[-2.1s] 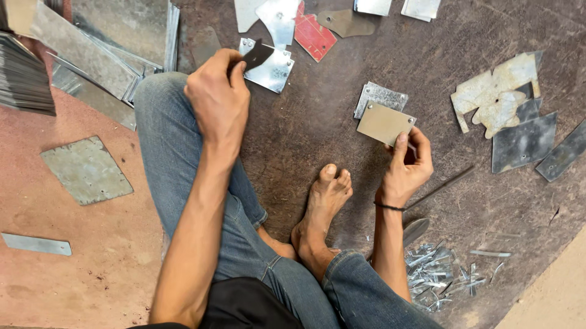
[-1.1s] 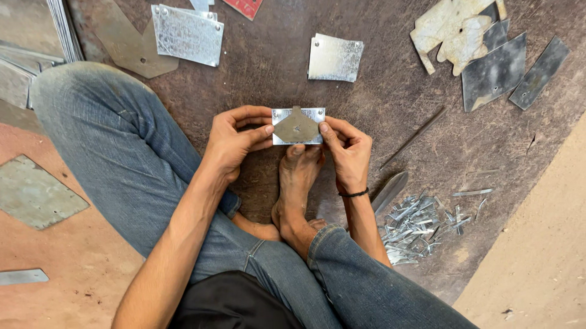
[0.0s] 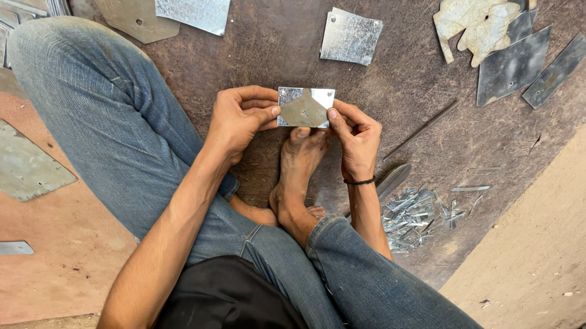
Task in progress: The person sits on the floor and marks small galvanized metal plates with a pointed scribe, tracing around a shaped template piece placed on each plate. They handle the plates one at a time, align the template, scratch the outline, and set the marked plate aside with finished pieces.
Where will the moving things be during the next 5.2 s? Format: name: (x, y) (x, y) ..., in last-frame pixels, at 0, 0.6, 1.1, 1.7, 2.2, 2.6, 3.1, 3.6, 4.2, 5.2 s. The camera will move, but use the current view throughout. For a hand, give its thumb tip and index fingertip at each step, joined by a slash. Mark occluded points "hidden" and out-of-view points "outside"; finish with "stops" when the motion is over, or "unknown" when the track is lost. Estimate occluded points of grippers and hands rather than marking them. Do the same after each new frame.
olive-brown shaped metal template: (304, 111) (291, 111) (288, 109) (287, 108) (285, 106) (291, 107) (299, 108) (301, 110) (300, 108) hidden
small galvanized plate with corner holes: (306, 107) (292, 107) (288, 107) (294, 103) (294, 94) (295, 90) (300, 99) (301, 102) (301, 101) (258, 107)
long dark pointed metal scribe: (419, 130) (419, 130) (425, 129) (328, 136) (333, 131) (328, 132) (350, 139) (341, 157) (342, 156) (309, 108)
left hand: (277, 110)/(279, 96) (267, 113)/(263, 104) (258, 100)/(251, 100) (286, 88)/(277, 86) (282, 88)/(274, 86) (280, 87)/(271, 85) (280, 90)/(280, 82) (290, 106)/(283, 92) (289, 102)/(284, 91) (257, 115)/(242, 110)
right hand: (331, 112)/(330, 101) (317, 106)/(322, 95) (416, 132)/(435, 137) (306, 116)/(316, 115) (295, 102)/(304, 107) (291, 108)/(300, 107) (315, 117)/(324, 119) (315, 124)/(323, 135) (313, 127)/(323, 136) (270, 119)/(281, 114)

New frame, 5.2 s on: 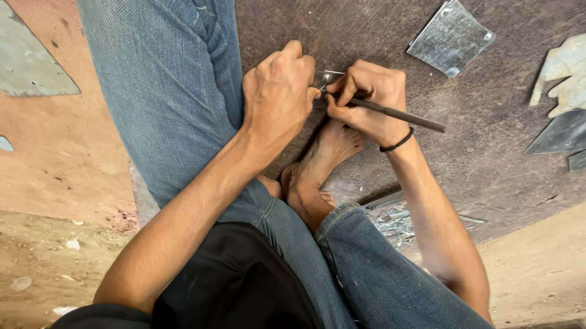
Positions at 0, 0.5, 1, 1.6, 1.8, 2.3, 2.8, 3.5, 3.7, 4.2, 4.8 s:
olive-brown shaped metal template: hidden hidden (338, 85) (339, 95) (351, 95) (351, 95) (352, 96) outside outside (381, 48) (377, 92)
small galvanized plate with corner holes: (325, 84) (341, 83) (356, 82) (355, 86) (353, 90) (354, 91) (356, 93) outside outside outside outside
small galvanized plate with corner holes: (451, 38) (451, 38) (451, 38) (451, 38) (451, 38) (451, 38) (451, 38) (451, 38) (461, 39) (435, 67) (374, 109)
long dark pointed metal scribe: (386, 111) (391, 82) (361, 143) (382, 141) (347, 159) (345, 161) (376, 167) (463, 153) stops
left hand: (317, 91)/(305, 81) (322, 80)/(318, 76) (330, 82)/(323, 73) (320, 77)/(319, 72) (326, 88)/(314, 78) (328, 84)/(311, 76) (335, 98)/(337, 69) outside outside (352, 29)/(360, 10) (345, 100)/(349, 82)
right hand: (330, 101)/(345, 101) (343, 97)/(355, 87) (337, 95)/(352, 104) (349, 97)/(357, 109) (325, 117)/(335, 129) (318, 116)/(333, 132) (358, 118)/(367, 133) (456, 71)/(497, 70) (438, 50)/(502, 51) (444, 86)/(464, 75) (408, 108)/(406, 107)

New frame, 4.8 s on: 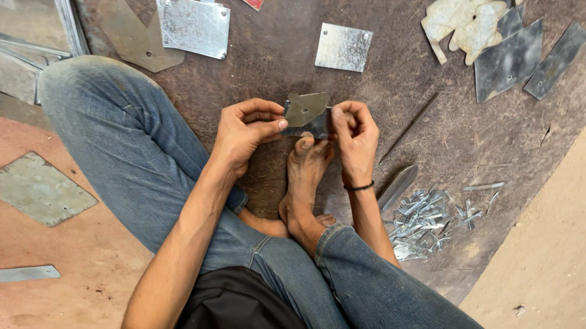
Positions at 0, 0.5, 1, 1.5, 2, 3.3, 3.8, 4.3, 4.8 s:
olive-brown shaped metal template: (305, 109) (303, 115) (304, 124) (305, 124) (305, 125) (288, 126) (286, 125) stops
small galvanized plate with corner holes: (309, 122) (308, 120) (306, 120) (307, 120) (306, 122) (286, 122) (288, 121) (289, 116) (288, 115)
long dark pointed metal scribe: (409, 127) (409, 127) (409, 127) (409, 127) (409, 127) (409, 127) (378, 139) (324, 141) (325, 140)
left hand: (282, 125)/(281, 111) (282, 128)/(281, 113) (281, 127)/(278, 112) (280, 123)/(281, 111) (281, 123)/(280, 113) (264, 132)/(260, 128) (279, 104)/(272, 98) (279, 104)/(269, 103) (274, 104)/(266, 101)
right hand: (336, 110)/(337, 111) (320, 122)/(333, 94) (324, 122)/(333, 115) (331, 124)/(335, 104) (330, 126)/(336, 105) (352, 120)/(380, 108) (366, 133)/(376, 133) (297, 122)/(311, 138) (294, 124)/(309, 131)

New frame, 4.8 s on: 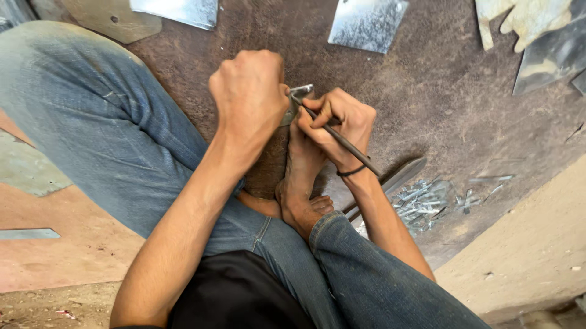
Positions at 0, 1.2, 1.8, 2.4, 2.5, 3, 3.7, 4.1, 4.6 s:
olive-brown shaped metal template: (288, 111) (303, 105) (303, 105) hidden hidden hidden hidden hidden (267, 110)
small galvanized plate with corner holes: (297, 97) (306, 100) (306, 101) (264, 109) (260, 110) (266, 99) (277, 88) (272, 94) (267, 107)
long dark pointed metal scribe: (337, 136) (350, 158) (367, 136) (308, 108) (298, 112) (301, 83) hidden hidden (278, 182)
left hand: (281, 83)/(271, 80) (305, 107)/(298, 89) (299, 104)/(295, 95) (258, 124)/(242, 122) (255, 122)/(239, 123) (239, 106)/(238, 107) (292, 89)/(282, 102) (243, 98)/(231, 83) (244, 117)/(228, 113)
right hand: (303, 112)/(320, 122) (320, 121)/(334, 138) (316, 124)/(339, 131) (269, 117)/(291, 114) (265, 118)/(284, 115) (290, 106)/(288, 99) (286, 109)/(288, 110) (268, 135)/(273, 139) (248, 143)/(268, 156)

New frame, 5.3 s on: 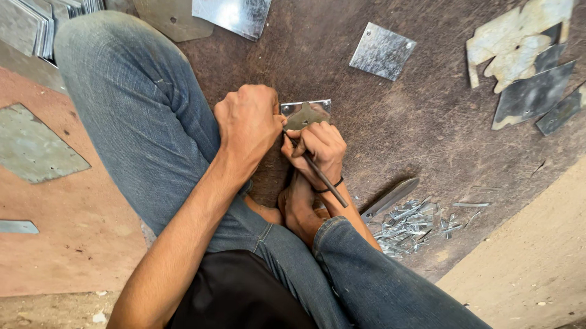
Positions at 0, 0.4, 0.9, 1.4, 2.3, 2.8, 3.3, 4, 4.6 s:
olive-brown shaped metal template: (306, 118) (303, 123) (308, 129) outside (326, 121) (327, 125) (327, 125) (313, 120) (314, 122)
small galvanized plate with corner holes: (306, 114) (305, 118) (311, 124) (238, 5) (236, 14) stops
small galvanized plate with corner holes: (383, 51) (383, 51) (383, 51) (386, 50) (330, 120) (328, 122) (328, 121) (311, 116) (317, 118)
long dark pointed metal scribe: (318, 172) (317, 184) (404, 125) (407, 129) (412, 137) (412, 137) (412, 137) (412, 137) (384, 148)
left hand: (283, 115)/(270, 114) (277, 115)/(273, 106) (291, 132)/(287, 108) outside (301, 115)/(306, 107) (301, 122)/(303, 111) (301, 121)/(303, 111) (288, 123)/(285, 118) (312, 100)/(305, 92)
right hand: (286, 141)/(302, 153) (294, 146)/(307, 159) (398, 120)/(426, 116) (367, 58)/(432, 37) (352, 127)/(359, 103) (354, 130)/(356, 106) (352, 131)/(357, 106) (357, 125)/(384, 107) (348, 132)/(360, 138)

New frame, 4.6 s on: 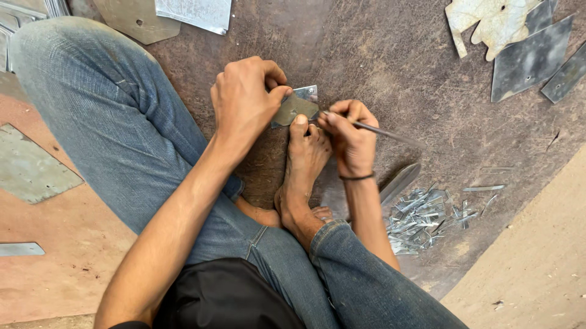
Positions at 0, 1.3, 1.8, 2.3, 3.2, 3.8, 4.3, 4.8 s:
olive-brown shaped metal template: (294, 110) (300, 104) (301, 108) (306, 110) hidden hidden (290, 106) (283, 109)
small galvanized plate with corner holes: (297, 105) (305, 99) (304, 103) (308, 104) (273, 105) (285, 96) (294, 104) (295, 104)
long dark pointed metal scribe: (368, 127) (350, 121) (350, 155) (353, 151) (312, 98) (328, 119) (340, 135) (310, 142)
left hand: (289, 87)/(280, 80) (281, 79)/(278, 73) (291, 101)/(287, 91) (294, 103)/(288, 95) (264, 109)/(253, 106) (261, 104)/(263, 104) (271, 110)/(262, 110) (267, 107)/(261, 106)
right hand: (333, 117)/(346, 123) (308, 107)/(320, 110) (320, 122)/(330, 133) (317, 124)/(326, 130) (274, 112)/(289, 108) (298, 108)/(301, 98) (310, 106)/(318, 118) (288, 112)/(300, 121)

